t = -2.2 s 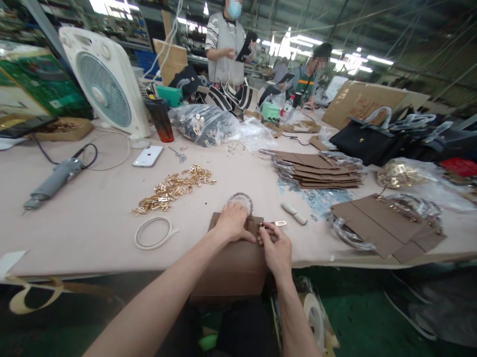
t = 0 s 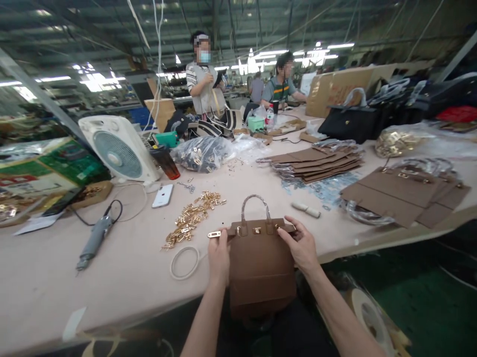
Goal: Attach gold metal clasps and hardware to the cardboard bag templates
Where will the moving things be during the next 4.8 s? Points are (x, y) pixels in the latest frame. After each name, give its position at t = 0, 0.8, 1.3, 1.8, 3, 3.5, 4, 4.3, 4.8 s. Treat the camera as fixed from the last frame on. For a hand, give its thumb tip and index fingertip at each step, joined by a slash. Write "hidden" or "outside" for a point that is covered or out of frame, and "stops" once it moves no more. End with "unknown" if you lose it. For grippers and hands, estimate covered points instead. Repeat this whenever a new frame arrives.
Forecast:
brown bag panel with handle and pale backing: (260, 266) (294, 275) (289, 269) (272, 275) (269, 274) (270, 264) (267, 257) (269, 258) (270, 274)
right hand: (280, 229)/(285, 217) (288, 273)/(301, 242) (307, 264)/(321, 227) (293, 264)/(285, 245) (270, 226)/(267, 219) (274, 226)/(267, 219) (314, 193)/(312, 187) (324, 190)/(322, 185) (314, 189)/(316, 189)

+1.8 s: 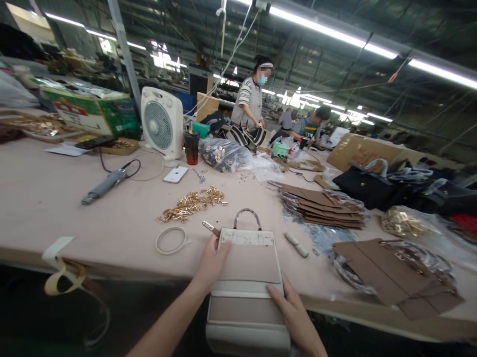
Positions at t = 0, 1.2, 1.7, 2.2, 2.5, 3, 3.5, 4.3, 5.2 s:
brown bag panel with handle and pale backing: (248, 286) (243, 286) (247, 278) (246, 270) (248, 271) (243, 286) (241, 287) (239, 286) (240, 282)
small silver backing plate: hidden hidden hidden hidden hidden (311, 233) (262, 230) (242, 236) (243, 238)
left hand: (232, 239)/(228, 232) (240, 247)/(243, 234) (245, 243)/(247, 232) stops
right hand: (271, 284)/(268, 265) (260, 243)/(260, 236) (264, 245)/(260, 235) (312, 232)/(311, 226) (321, 234)/(320, 229) (311, 230)/(313, 231) (267, 229)/(266, 227) (245, 235)/(245, 237) (260, 230)/(259, 229)

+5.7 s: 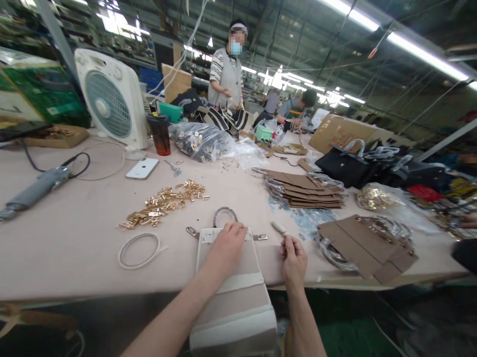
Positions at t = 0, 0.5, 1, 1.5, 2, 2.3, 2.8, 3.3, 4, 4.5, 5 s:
brown bag panel with handle and pale backing: (231, 288) (235, 275) (232, 274) (232, 284) (234, 288) (233, 287) (235, 287) (232, 280) (233, 288) (234, 290) (230, 296)
small silver backing plate: hidden hidden (272, 208) (278, 206) (254, 234) (248, 237) stops
small silver backing plate: hidden hidden hidden hidden hidden hidden hidden hidden (273, 206) (284, 207) (216, 232)
left hand: (237, 243)/(247, 232) (250, 238)/(249, 237) (250, 236)/(249, 240) (250, 245)/(247, 234) (251, 245)/(247, 235) (251, 244)/(248, 234) (250, 243)/(247, 234) (248, 244)/(247, 233) (248, 247)/(248, 233) (222, 251)/(221, 230) (212, 251)/(212, 239)
right hand: (288, 239)/(282, 240) (299, 225)/(292, 224) (275, 211)/(273, 209) (278, 207)/(277, 207) (256, 231)/(253, 230) (251, 234)/(248, 233) (247, 234)/(244, 233) (281, 214)/(278, 212) (273, 206)/(273, 207) (281, 208)/(281, 206) (217, 232)/(216, 227)

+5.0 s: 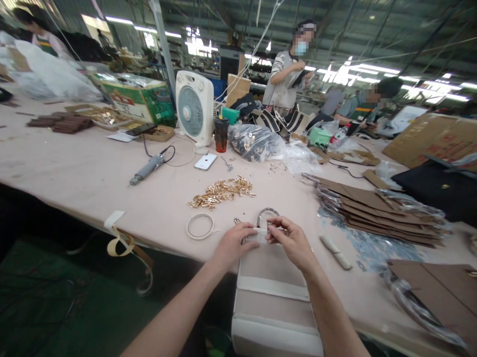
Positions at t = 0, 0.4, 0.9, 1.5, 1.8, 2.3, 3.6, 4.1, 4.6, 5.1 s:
brown bag panel with handle and pale backing: (273, 293) (267, 292) (266, 293) (262, 294) (261, 292) (273, 289) (272, 286) stops
pale tape-wrapped pressing tool: (335, 252) (335, 252) (335, 252) (335, 252) (335, 252) (335, 252) (307, 247) (303, 245) (300, 234) (302, 226)
small silver backing plate: (268, 227) (257, 230) (254, 231) (246, 236) (247, 238) (256, 233) stops
left hand: (259, 244)/(260, 234) (254, 243)/(256, 233) (256, 245)/(257, 232) (256, 247)/(256, 230) (256, 246)/(256, 229) (255, 243)/(262, 230) (289, 258)/(292, 247) (287, 256)/(291, 246) (288, 257)/(290, 240) (293, 259)/(290, 236)
right hand: (270, 227)/(267, 223) (261, 230)/(257, 227) (258, 231)/(255, 229) (252, 235)/(249, 233) (252, 235)/(250, 233) (339, 237)/(339, 231) (324, 239)/(313, 247) (314, 237)/(304, 246) (303, 216)/(297, 227) (309, 204)/(304, 214)

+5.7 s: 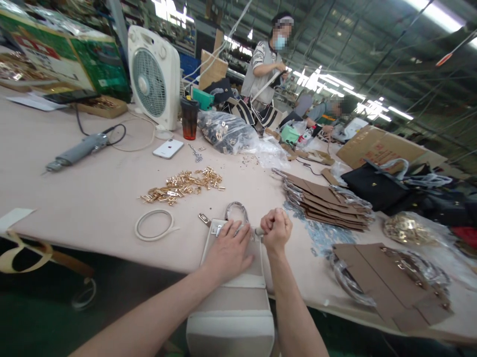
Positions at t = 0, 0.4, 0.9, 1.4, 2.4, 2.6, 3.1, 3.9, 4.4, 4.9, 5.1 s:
brown bag panel with handle and pale backing: (233, 285) (233, 284) (233, 286) (230, 288) (225, 290) stops
pale tape-wrapped pressing tool: (267, 228) (267, 229) (293, 241) (257, 237) (247, 236) (249, 239) (245, 232) (239, 231) (243, 221) (236, 225) (238, 226)
left hand: (255, 255)/(254, 231) (256, 256)/(255, 230) (250, 253)/(253, 227) (236, 238)/(241, 233) (238, 240)/(242, 238) (238, 240)/(243, 235) (234, 238)/(237, 233) (233, 236)/(236, 233) (234, 238)/(238, 229) (235, 239)/(236, 232) (237, 245)/(235, 232)
right hand: (279, 209)/(273, 222) (274, 213)/(271, 226) (311, 224)/(305, 235) (274, 220)/(266, 235) (257, 223)/(250, 235) (265, 226)/(257, 237) (257, 213)/(251, 225) (243, 215)/(238, 229) (248, 196)/(245, 209) (241, 210)/(240, 224) (247, 208)/(246, 223)

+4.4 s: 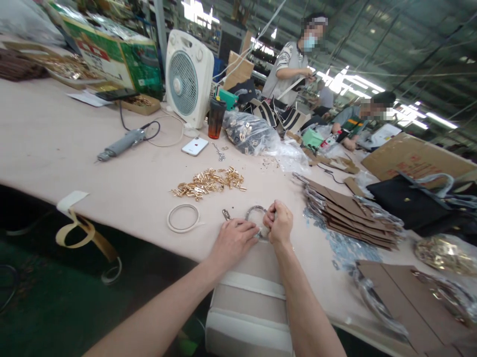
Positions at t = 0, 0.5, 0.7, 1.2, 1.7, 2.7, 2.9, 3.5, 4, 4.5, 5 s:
pale tape-wrapped pressing tool: (271, 223) (266, 227) (269, 229) (278, 230) (268, 231) (259, 227) (266, 232) (262, 230) (266, 229) (294, 242) (259, 234)
left hand: (258, 239)/(261, 230) (260, 241)/(260, 233) (260, 246)/(259, 233) (260, 244)/(258, 233) (261, 244)/(260, 235) (260, 244)/(258, 235) (261, 248)/(259, 234) (260, 248)/(257, 234) (261, 248)/(258, 235) (244, 243)/(247, 220) (239, 230)/(245, 228)
right hand: (276, 199)/(272, 212) (271, 212)/(268, 226) (279, 211)/(275, 226) (282, 221)/(278, 234) (273, 214)/(272, 229) (252, 217)/(255, 229) (266, 218)/(268, 232) (263, 216)/(264, 230) (267, 215)/(266, 229) (313, 217)/(306, 232) (273, 215)/(266, 227)

